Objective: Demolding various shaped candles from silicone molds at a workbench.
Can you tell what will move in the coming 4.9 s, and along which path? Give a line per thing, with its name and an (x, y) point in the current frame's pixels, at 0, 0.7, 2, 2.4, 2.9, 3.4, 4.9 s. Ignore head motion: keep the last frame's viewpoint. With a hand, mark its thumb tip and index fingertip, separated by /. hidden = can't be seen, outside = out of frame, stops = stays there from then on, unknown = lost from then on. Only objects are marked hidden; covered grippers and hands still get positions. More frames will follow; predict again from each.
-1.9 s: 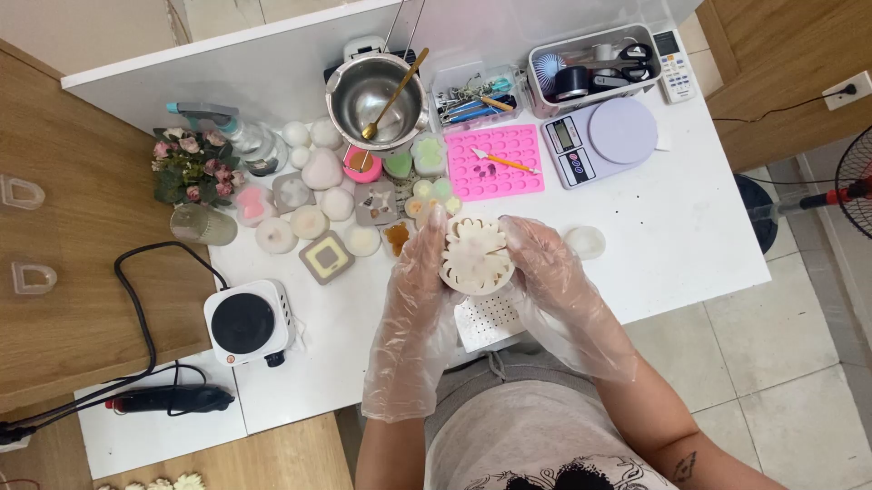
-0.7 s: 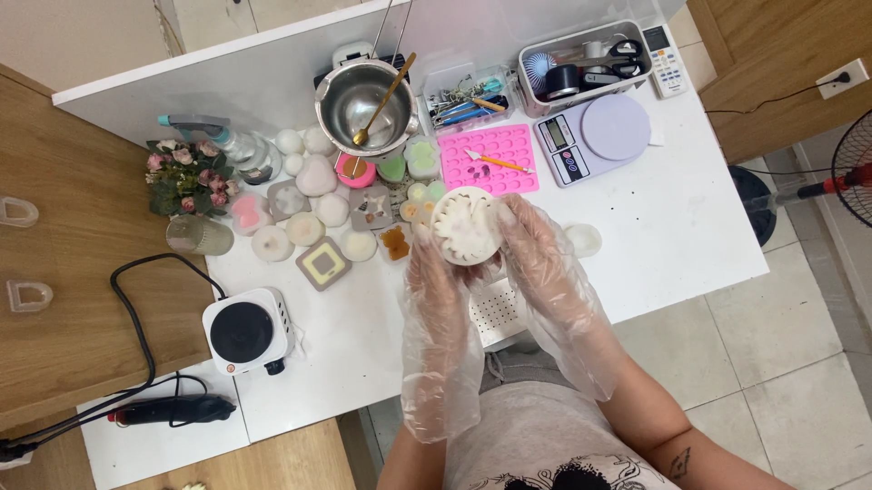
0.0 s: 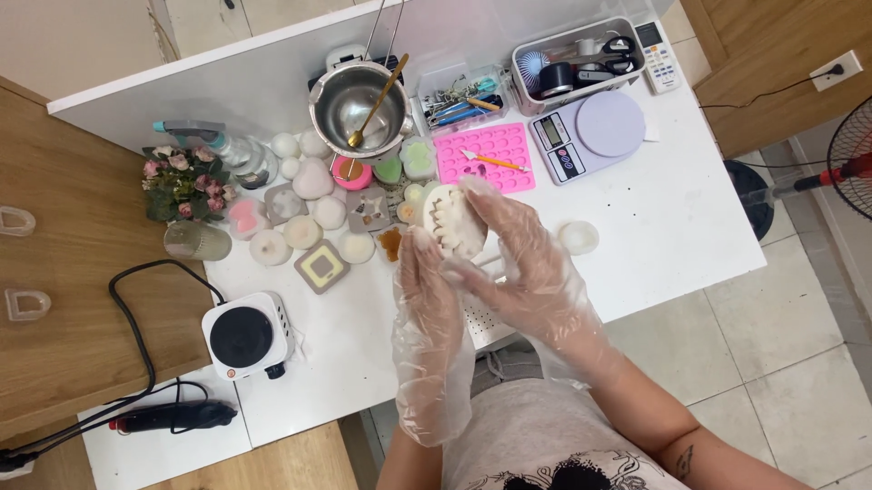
round white silicone flower mold: (451, 222) (444, 230) (456, 248) (455, 251) (456, 251) (452, 242) (523, 319)
white flower-shaped candle: (459, 222) (458, 224) (457, 248) (451, 248) (455, 249) (445, 242) (517, 314)
left hand: (423, 249)/(423, 229) (455, 244)/(448, 228) (412, 237)/(438, 230) (409, 234)/(445, 226) (414, 236)/(443, 227) (416, 240)/(428, 216) (494, 292)/(508, 294)
right hand: (447, 274)/(481, 187) (471, 241)/(470, 184) (484, 221)/(466, 222) (488, 236)/(475, 220) (482, 244)/(475, 222) (504, 204)/(476, 194) (576, 171)/(561, 156)

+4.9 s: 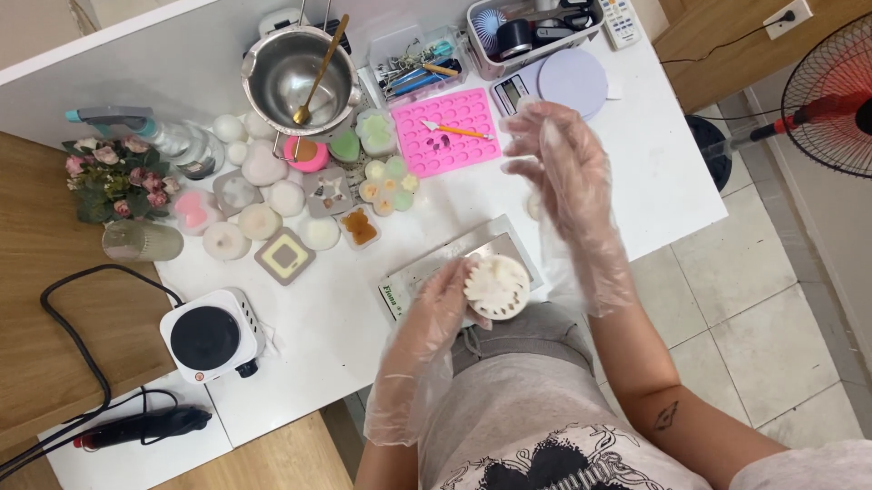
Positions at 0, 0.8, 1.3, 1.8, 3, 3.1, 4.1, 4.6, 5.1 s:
round white silicone flower mold: (499, 289) (458, 255) (442, 242) (425, 259) (444, 246) (445, 244) (441, 231) (434, 230) (435, 219)
white flower-shaped candle: (492, 284) (495, 245) (509, 218) (494, 178) (554, 76) stops
left hand: (467, 264)/(482, 264) (438, 249)/(447, 257) (419, 239)/(430, 245) (398, 263)/(411, 262) (421, 252)/(431, 259) (421, 251)/(431, 256) (418, 234)/(426, 235) (411, 233)/(422, 234) (411, 220)/(426, 224)
right hand: (546, 128)/(529, 112) (497, 272)/(489, 225) (515, 233)/(499, 192) (496, 176)/(495, 165) (563, 65)/(568, 52) (559, 65)/(564, 48) (466, 117)/(466, 110) (452, 107)/(459, 99) (439, 50)/(443, 50)

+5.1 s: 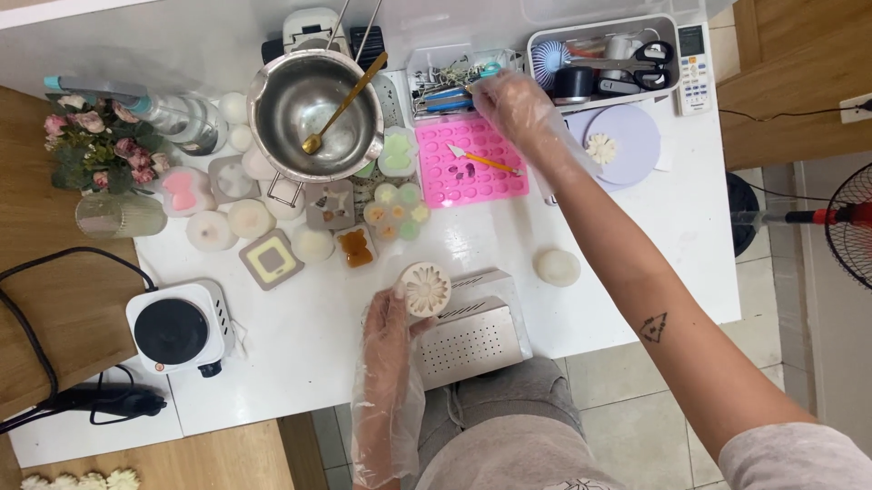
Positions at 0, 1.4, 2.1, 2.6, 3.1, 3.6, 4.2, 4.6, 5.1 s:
round white silicone flower mold: (424, 290) hidden (596, 270) stops
yellow-handled craft knife: (484, 161) (484, 161) (464, 101) (458, 124) stops
translucent oblong silicone mold: hidden hidden hidden hidden hidden (279, 125) (279, 125) (279, 125) (316, 90)
cream figurine candle: hidden hidden hidden hidden hidden hidden (297, 116) (297, 116) (275, 113)
left hand: (396, 288)/(413, 289) (376, 343)/(389, 333) (354, 378)/(365, 368) (388, 442)/(383, 419) unknown
right hand: (479, 92)/(483, 92) (561, 213)/(564, 203) (483, 105)/(488, 98) (457, 128)/(454, 124) (449, 251)/(452, 240) (537, 281)/(541, 233) (412, 294)/(440, 243) (549, 275)/(539, 233) (586, 265)/(596, 239)

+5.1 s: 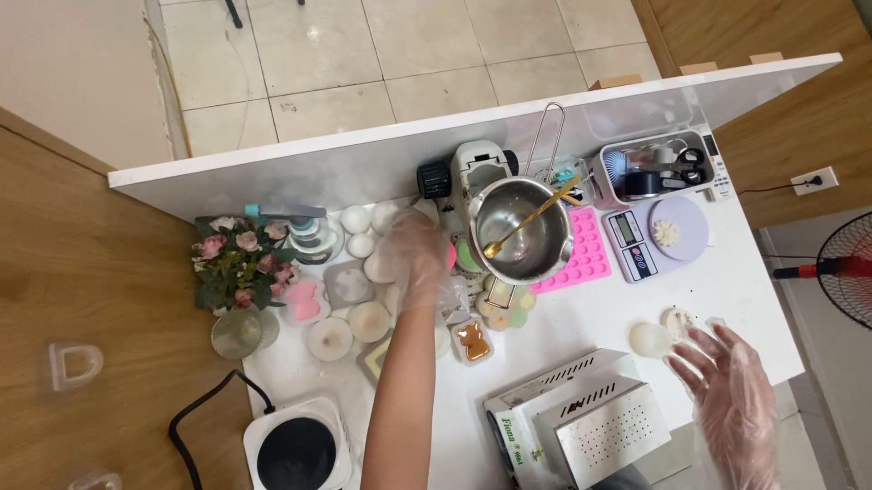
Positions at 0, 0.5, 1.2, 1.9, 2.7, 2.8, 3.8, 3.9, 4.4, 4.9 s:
translucent oblong silicone mold: (425, 214) (387, 244) outside outside outside outside (564, 244) (563, 247) (603, 306) (714, 447)
cream figurine candle: (407, 240) (386, 239) (640, 483) outside outside (680, 483) (559, 244) (558, 247) (598, 301) (685, 436)
left hand: (445, 213)/(417, 208) (409, 258)/(365, 239) outside/(605, 478) (658, 482)/(635, 449) (648, 476)/(635, 448) (630, 459)/(614, 429) (514, 242)/(503, 214) (508, 245)/(494, 214) (555, 301)/(538, 268) (645, 391)/(644, 354)
right hand: (742, 349)/(713, 321) (690, 361)/(678, 341) (657, 457)/(630, 420) (714, 478)/(671, 430) (719, 473)/(665, 424) (714, 471)/(660, 422) (570, 286)/(562, 261) (574, 292)/(568, 269) (669, 323)/(674, 286) (700, 391)/(655, 369)

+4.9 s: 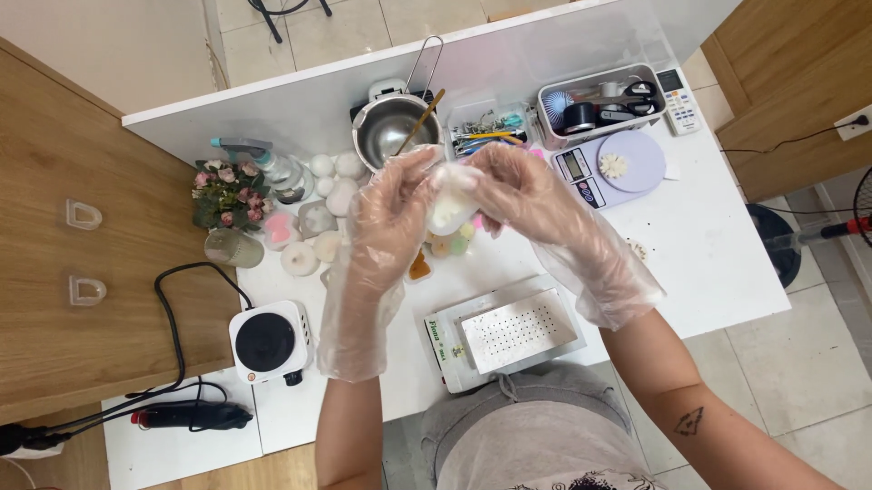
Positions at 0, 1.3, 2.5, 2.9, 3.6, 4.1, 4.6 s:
translucent oblong silicone mold: (452, 199) (482, 263) (468, 245) (477, 274) (499, 316) (499, 316) (504, 294)
cream figurine candle: (450, 206) (482, 262) (472, 244) (478, 273) (501, 316) (501, 316) (502, 292)
left hand: (437, 187)/(439, 162) (438, 250)/(455, 242) (444, 251)/(452, 249) (462, 280)/(459, 266) (586, 344)/(571, 347) (602, 345)/(598, 348) (519, 313)/(488, 278)
right hand: (463, 173)/(458, 179) (506, 236)/(493, 237) (493, 228)/(488, 192) (509, 234)/(546, 162) (505, 245)/(588, 185) (539, 226)/(514, 229) (536, 280)/(529, 270)

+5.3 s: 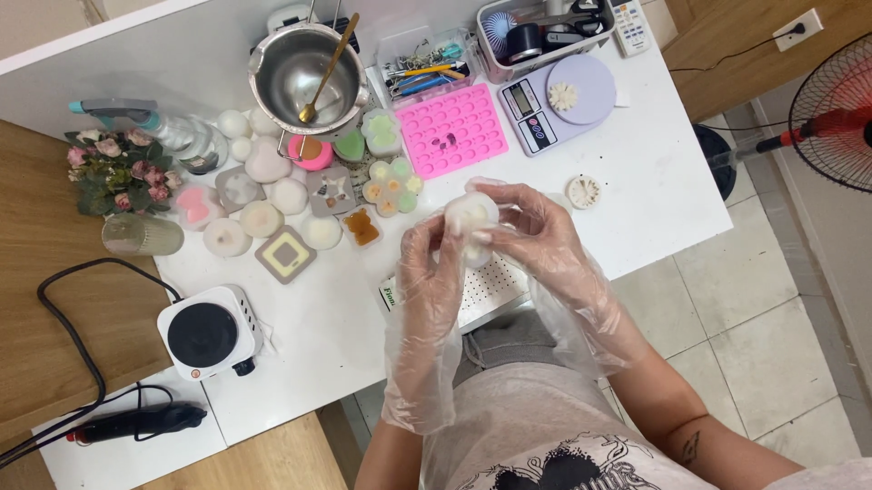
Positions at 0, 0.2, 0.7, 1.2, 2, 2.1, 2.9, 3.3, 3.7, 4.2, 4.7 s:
translucent oblong silicone mold: (471, 225) (463, 216) (465, 225) (473, 251) (470, 272) (476, 275) (473, 274) (479, 248) (476, 249) (419, 248) (488, 284)
cream figurine candle: (471, 229) (463, 219) (465, 229) (472, 252) (476, 269) (484, 270) (487, 268) (516, 234) (523, 226) (520, 219) (539, 204)
left hand: (461, 230)/(451, 211) (464, 219)/(446, 210) (435, 216)/(449, 217) (449, 237)/(462, 241) (456, 256)/(460, 231) (454, 245)/(462, 235) (464, 231)/(465, 240) (480, 234)/(473, 249) (529, 275)/(491, 204) (468, 262)/(426, 209) (520, 303)/(502, 270)
right hand: (482, 239)/(480, 190) (473, 237)/(472, 177) (488, 227)/(477, 180) (490, 239)/(473, 210) (498, 289)/(468, 211) (500, 291)/(470, 230) (506, 280)/(467, 248) (510, 256)/(500, 221) (517, 250)/(517, 208) (515, 236)/(523, 205) (526, 230)/(562, 184)

